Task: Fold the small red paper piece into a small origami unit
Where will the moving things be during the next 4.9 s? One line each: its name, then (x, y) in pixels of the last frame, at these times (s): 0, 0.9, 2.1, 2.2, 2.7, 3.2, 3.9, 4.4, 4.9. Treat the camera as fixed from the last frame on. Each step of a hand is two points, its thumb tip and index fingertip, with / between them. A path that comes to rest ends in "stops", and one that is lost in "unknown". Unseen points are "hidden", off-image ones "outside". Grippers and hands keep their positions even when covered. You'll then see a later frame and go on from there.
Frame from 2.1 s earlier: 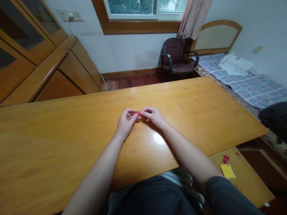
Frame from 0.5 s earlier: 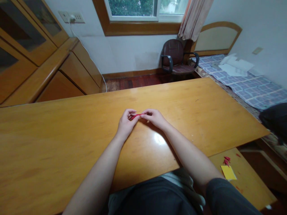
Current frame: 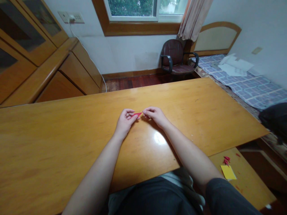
left hand: (138, 116)/(133, 113) (139, 117)/(135, 113) (137, 116)/(134, 112) (136, 116)/(134, 112) (138, 116)/(134, 112) (137, 116)/(134, 113) (137, 115)/(134, 112) (135, 114)/(132, 111) (139, 116)/(138, 116)

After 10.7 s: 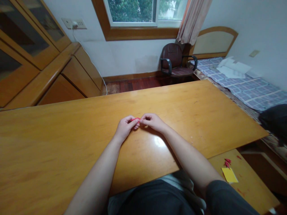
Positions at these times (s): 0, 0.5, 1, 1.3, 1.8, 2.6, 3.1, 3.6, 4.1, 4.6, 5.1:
left hand: (139, 120)/(137, 123) (132, 117)/(130, 120) (135, 119)/(134, 121) (139, 120)/(137, 123) (136, 118)/(136, 122) (137, 120)/(136, 123) (135, 118)/(135, 121) (128, 114)/(128, 112) (133, 118)/(133, 115) (134, 118)/(134, 117) (136, 118)/(135, 119)
right hand: (139, 122)/(141, 123) (145, 119)/(146, 121) (142, 118)/(142, 120) (140, 120)/(140, 123) (141, 119)/(142, 122) (141, 120)/(143, 122) (143, 119)/(144, 122) (143, 118)/(145, 120) (144, 117)/(145, 120) (143, 117)/(143, 120) (142, 119)/(141, 119)

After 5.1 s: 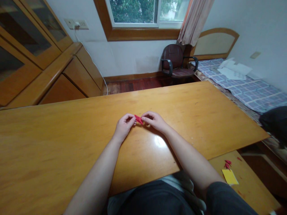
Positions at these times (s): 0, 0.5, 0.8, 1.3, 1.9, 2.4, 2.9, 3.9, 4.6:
small red folded paper: (139, 119) (141, 124) (141, 125) (141, 126) (139, 123) (139, 125) (140, 126) (140, 125) (141, 122)
left hand: (136, 119)/(135, 119) (140, 122)/(140, 123) (140, 121)/(140, 123) (140, 122)/(140, 123) (141, 122)/(140, 125) stops

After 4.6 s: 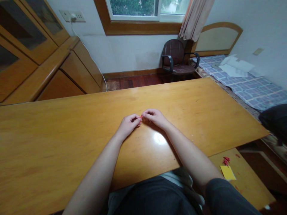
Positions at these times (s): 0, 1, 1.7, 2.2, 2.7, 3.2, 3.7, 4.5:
small red folded paper: (140, 119) (136, 117) (139, 113) (140, 116) stops
left hand: (142, 120)/(140, 123) (142, 119)/(140, 120) (139, 116)/(138, 115) (139, 116)/(138, 118) stops

